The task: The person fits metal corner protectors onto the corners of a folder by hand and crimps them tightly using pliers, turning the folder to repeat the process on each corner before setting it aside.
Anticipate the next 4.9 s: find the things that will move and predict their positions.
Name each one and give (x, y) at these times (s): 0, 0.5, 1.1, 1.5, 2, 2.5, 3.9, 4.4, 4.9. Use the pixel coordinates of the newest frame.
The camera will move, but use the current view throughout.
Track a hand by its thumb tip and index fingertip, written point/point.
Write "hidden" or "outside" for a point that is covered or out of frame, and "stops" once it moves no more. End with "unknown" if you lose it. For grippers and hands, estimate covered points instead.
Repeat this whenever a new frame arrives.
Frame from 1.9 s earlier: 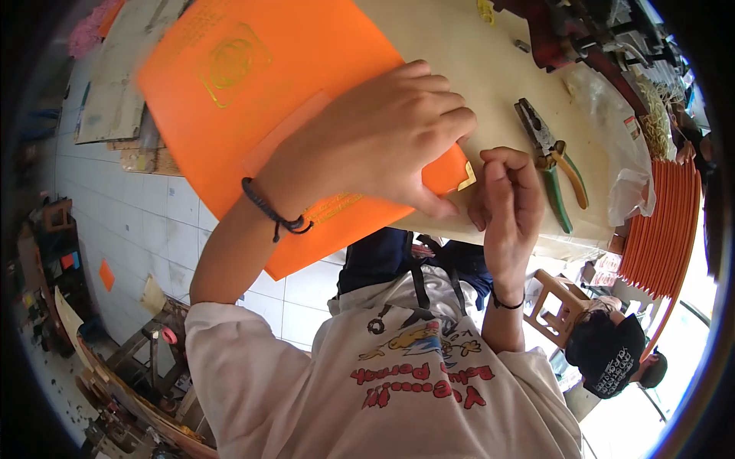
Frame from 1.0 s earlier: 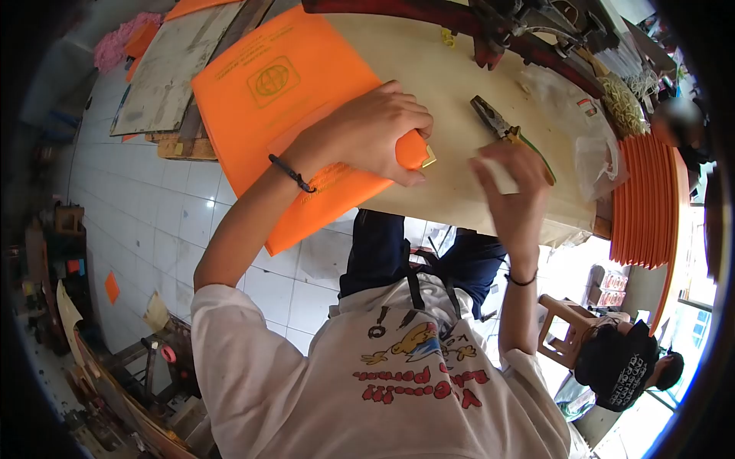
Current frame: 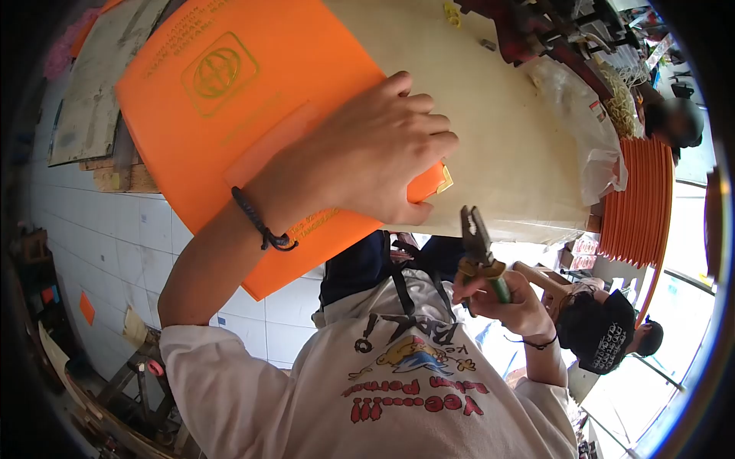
orange folder with gold lettering: (262, 120) (261, 124) (260, 125) (261, 125) (260, 124) (261, 124) (258, 153) (211, 174) (209, 172)
pliers with green and yellow handles: (481, 264) (471, 245) (472, 246) (470, 247) (469, 245) (464, 241) (538, 155) (528, 135) (526, 135)
left hand: (416, 194)/(421, 159) (427, 192)/(418, 159) (426, 189)/(423, 158) (424, 189)/(423, 158) (434, 199)/(419, 159) (438, 212)/(417, 158) (426, 244)/(419, 218) (302, 349)/(309, 344) (264, 338)/(221, 326)
right hand: (475, 310)/(464, 294) (474, 282)/(449, 260) (478, 283)/(452, 258) (477, 283)/(451, 260) (464, 270)/(462, 247) (445, 258)/(454, 253) (539, 177)/(544, 164) (520, 159)/(538, 148) (521, 158)/(539, 150)

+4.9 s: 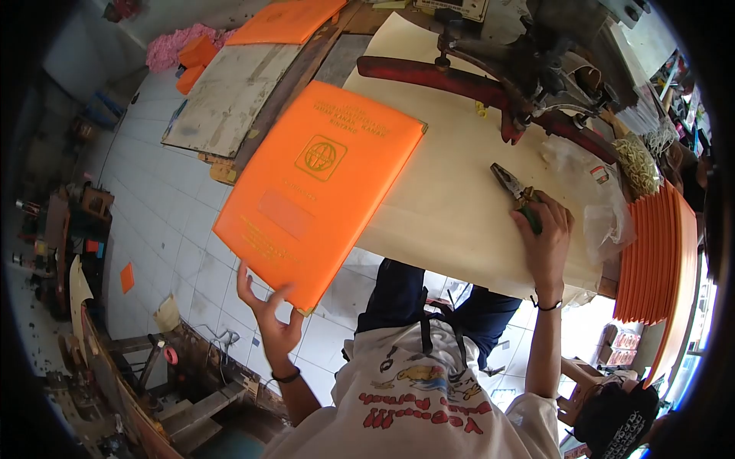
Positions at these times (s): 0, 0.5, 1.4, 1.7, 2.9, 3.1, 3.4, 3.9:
orange folder with gold lettering: (310, 186) (317, 194) (347, 162) (352, 164) (359, 163) (363, 160) (359, 160) (358, 182)
left hand: (304, 304)/(282, 276) (296, 282)/(282, 264) (258, 220)/(266, 211) (340, 228)/(350, 222) (419, 247)/(422, 222) (420, 239)/(427, 220) (415, 260)/(405, 255) (389, 273)/(392, 267)
right hand: (519, 215)/(534, 208) (449, 161)/(457, 143) outside outside (443, 265)/(440, 261) (456, 230)/(450, 232) (445, 227)/(441, 231) (434, 268)/(431, 269)

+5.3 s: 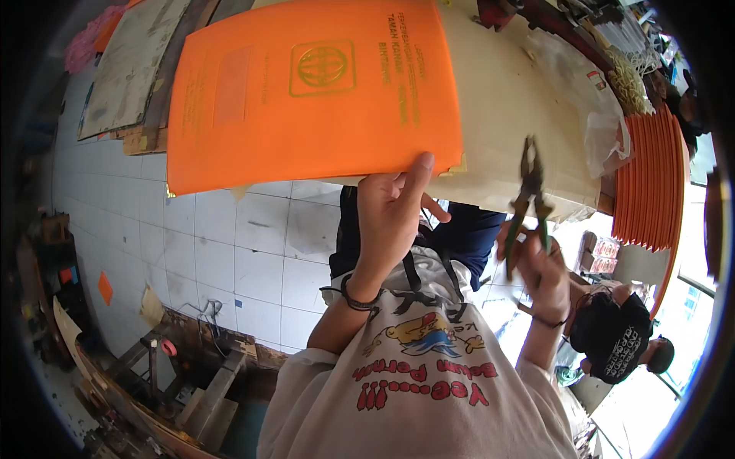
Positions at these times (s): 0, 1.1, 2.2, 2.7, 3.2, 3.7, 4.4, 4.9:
orange folder with gold lettering: (301, 87) (337, 92) (335, 88) (327, 99) (326, 109) (308, 114) (315, 101) (330, 89)
pliers with green and yellow handles: (531, 200) (484, 239) (483, 236) (481, 241) (485, 244) (479, 253) (479, 236) (483, 236)
left hand: (426, 157)/(439, 164) (453, 162)/(472, 162) (454, 162)/(469, 161) (454, 254)/(509, 258) (490, 262)/(481, 264) (488, 261)/(473, 261) (437, 214)/(439, 198) (429, 204)/(425, 172)
right hand: (538, 238)/(505, 233) (462, 288)/(457, 248) (464, 258)/(463, 253) (461, 269)/(464, 252) (455, 295)/(460, 274) (446, 306)/(468, 270) (466, 268)/(468, 254) (468, 279)/(458, 253)

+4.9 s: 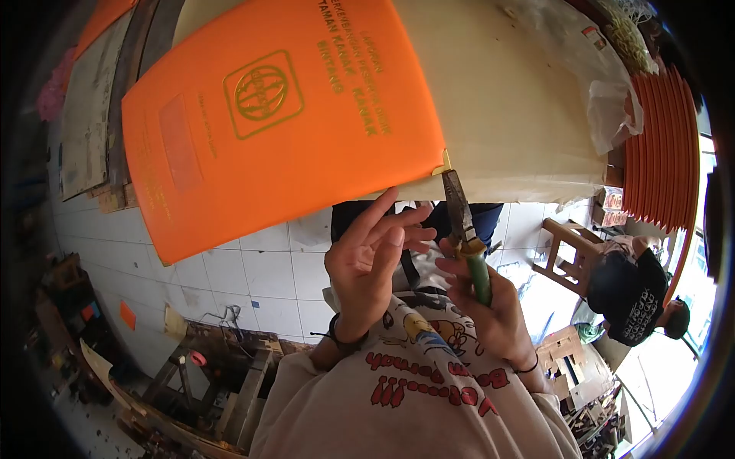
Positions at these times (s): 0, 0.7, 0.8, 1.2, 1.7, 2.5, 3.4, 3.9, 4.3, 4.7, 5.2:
pliers with green and yellow handles: (470, 246) (478, 239) (482, 236) (488, 238) (487, 242) (486, 232) stops
left hand: (395, 229)/(390, 185) (368, 218)/(394, 175) (376, 215)/(401, 170) (390, 148)/(426, 189) (393, 154)/(421, 190) (390, 151)/(424, 209) (394, 155)/(426, 206) stops
right hand: (456, 294)/(444, 265) (458, 288)/(448, 260) (462, 287)/(450, 257) (469, 285)/(455, 256) (470, 290)/(459, 255) (467, 279)/(456, 243) (475, 288)/(459, 244) (473, 291)/(456, 246) (476, 291)/(459, 246) (478, 281)/(457, 255) (480, 286)/(458, 251)

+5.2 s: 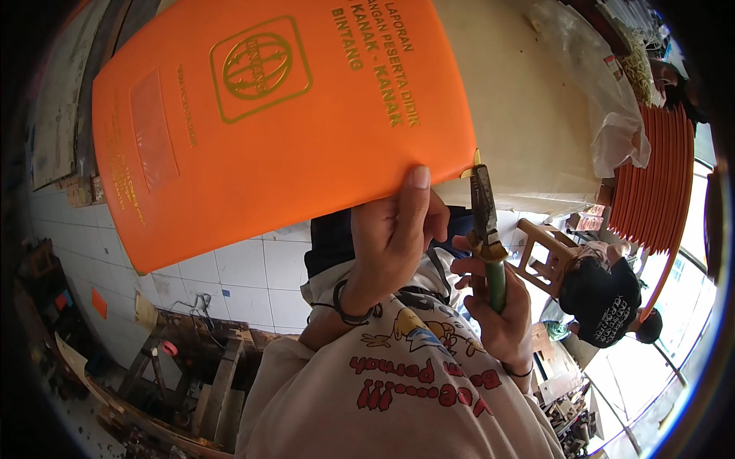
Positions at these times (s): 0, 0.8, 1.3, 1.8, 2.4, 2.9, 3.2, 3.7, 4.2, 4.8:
pliers with green and yellow handles: (490, 249) (490, 248) (490, 249) (490, 251) (489, 250) (489, 248) (486, 246) (484, 244) (481, 249) (473, 252)
left hand: (415, 166)/(435, 219) (415, 165)/(437, 221) (415, 165)/(436, 219) (412, 163)/(436, 220) (414, 163)/(437, 222) (415, 163)/(437, 222) (413, 164)/(435, 226) (438, 193)/(447, 227) (493, 306)/(497, 288) (491, 283)/(483, 276)
right hand: (476, 301)/(458, 265) (476, 301)/(457, 264) (476, 302)/(457, 266) (472, 305)/(457, 261) (468, 306)/(459, 257) (474, 294)/(457, 263) (470, 280)/(463, 258) (464, 280)/(459, 256) (465, 286)/(465, 252) (459, 279)/(454, 248)

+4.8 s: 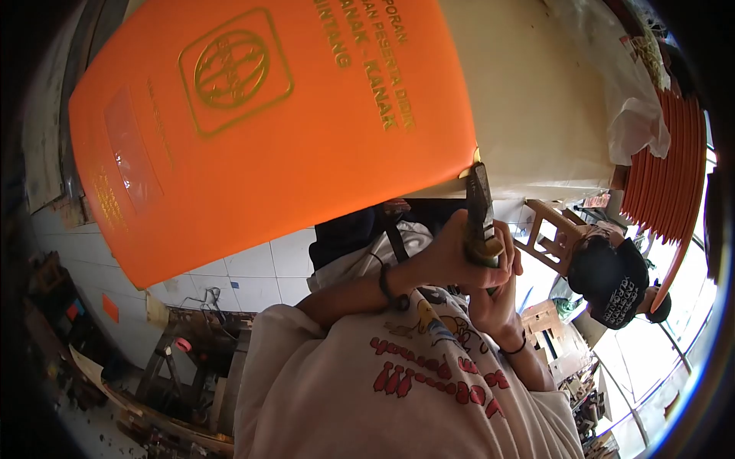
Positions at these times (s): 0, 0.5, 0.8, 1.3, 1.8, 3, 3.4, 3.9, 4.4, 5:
orange folder with gold lettering: (227, 101) (226, 96) (219, 98) (220, 98) (215, 93) (136, 87) (142, 66) (123, 87) (150, 89) (152, 86)
pliers with green and yellow handles: (485, 246) (487, 232) (486, 236) (490, 248) (573, 203) (468, 226) (516, 195) (417, 272) (371, 289) (381, 286)
left hand: (504, 279)/(496, 272) (503, 277)/(508, 260) (499, 274)/(500, 234) (496, 280)/(489, 244) (311, 211)/(283, 152) (287, 241)/(204, 214) (251, 255)/(174, 214) (186, 296)/(160, 245) (208, 270)/(194, 221) (218, 263)/(199, 217)
right hand: (470, 274)/(464, 241) (470, 285)/(467, 248) (472, 288)/(470, 255) (480, 303)/(468, 288) (547, 265)/(531, 225) (459, 280)/(433, 251) (484, 258)/(452, 217) (424, 323)/(388, 296) (395, 336)/(362, 274) (396, 339)/(362, 269)

